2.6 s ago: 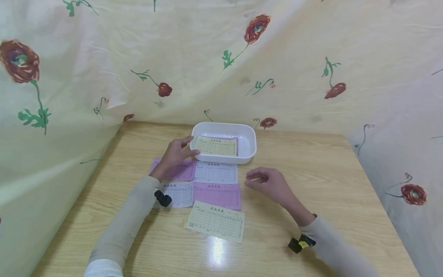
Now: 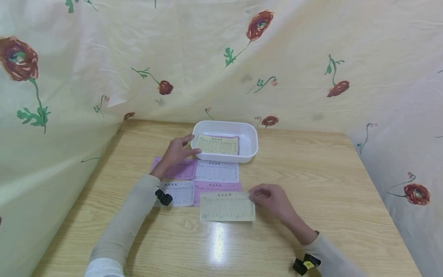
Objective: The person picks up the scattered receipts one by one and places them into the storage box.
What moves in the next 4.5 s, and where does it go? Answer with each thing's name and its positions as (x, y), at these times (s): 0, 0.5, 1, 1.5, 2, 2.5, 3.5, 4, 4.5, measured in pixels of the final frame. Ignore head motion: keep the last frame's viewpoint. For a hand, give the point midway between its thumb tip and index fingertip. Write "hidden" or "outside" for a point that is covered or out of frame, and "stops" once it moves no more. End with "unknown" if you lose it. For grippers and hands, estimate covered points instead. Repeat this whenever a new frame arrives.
yellow receipt: (227, 207) (233, 188) (237, 160) (234, 135) (229, 126) (222, 131) (218, 145) stops
right hand: (257, 196) (263, 176) (269, 150) (266, 127) (260, 119) (249, 124) (242, 129) (250, 120) (255, 142)

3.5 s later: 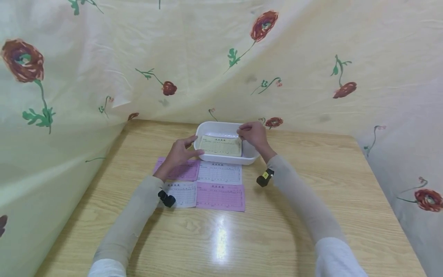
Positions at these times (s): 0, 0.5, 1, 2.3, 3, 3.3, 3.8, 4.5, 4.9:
pink receipt: (221, 197) (221, 197) (221, 197) (221, 197) (220, 201) (221, 199) (226, 196) (232, 170) (234, 150)
right hand: (246, 130) (254, 121) (258, 144) (250, 187) (246, 190) (248, 189) (253, 183) (262, 160) (265, 143)

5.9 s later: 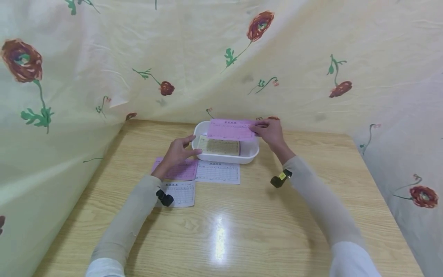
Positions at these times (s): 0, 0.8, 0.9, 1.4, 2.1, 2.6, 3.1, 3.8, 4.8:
pink receipt: (231, 130) (224, 137) (224, 137) (222, 144) stops
right hand: (259, 126) (249, 131) (249, 131) (248, 129) (253, 126) (254, 140) (250, 156) (249, 171) (246, 171)

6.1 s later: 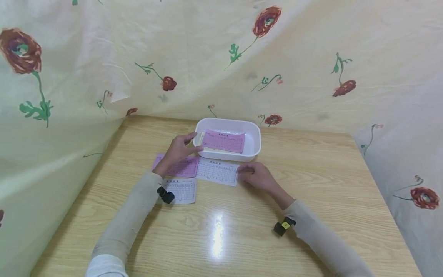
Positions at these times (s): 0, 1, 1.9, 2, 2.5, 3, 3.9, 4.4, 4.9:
white receipt: (217, 172) (217, 172) (219, 174) (220, 174) (222, 174) (226, 171) (231, 144) (231, 130) (228, 129)
right hand: (245, 173) (242, 171) (244, 171) (245, 171) (250, 168) (254, 164) (262, 140) (262, 127) (257, 125)

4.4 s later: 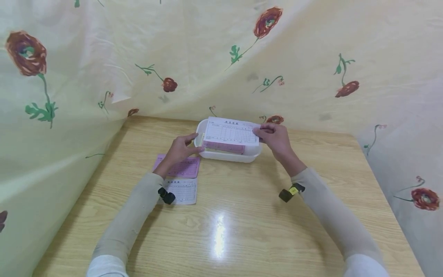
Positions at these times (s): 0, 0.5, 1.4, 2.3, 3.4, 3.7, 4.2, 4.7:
white receipt: (232, 132) (231, 129) (221, 139) (218, 151) stops
right hand: (263, 128) (258, 126) (248, 132) (248, 128) (215, 171) (209, 177) (203, 184) (201, 188)

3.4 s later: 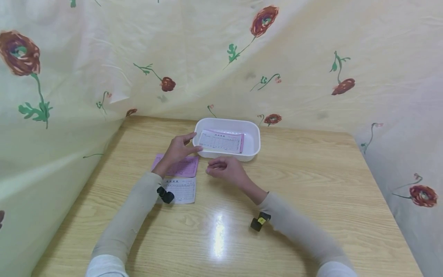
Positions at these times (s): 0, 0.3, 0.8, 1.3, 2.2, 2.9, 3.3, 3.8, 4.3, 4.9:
white receipt: (178, 191) (178, 191) (178, 191) (178, 191) (188, 187) (208, 173) (216, 154) (223, 135) (224, 130) (221, 137)
right hand: (215, 168) (208, 175) (203, 181) (201, 185) (215, 177) (238, 164) (249, 150) (255, 133) (254, 128) (247, 133)

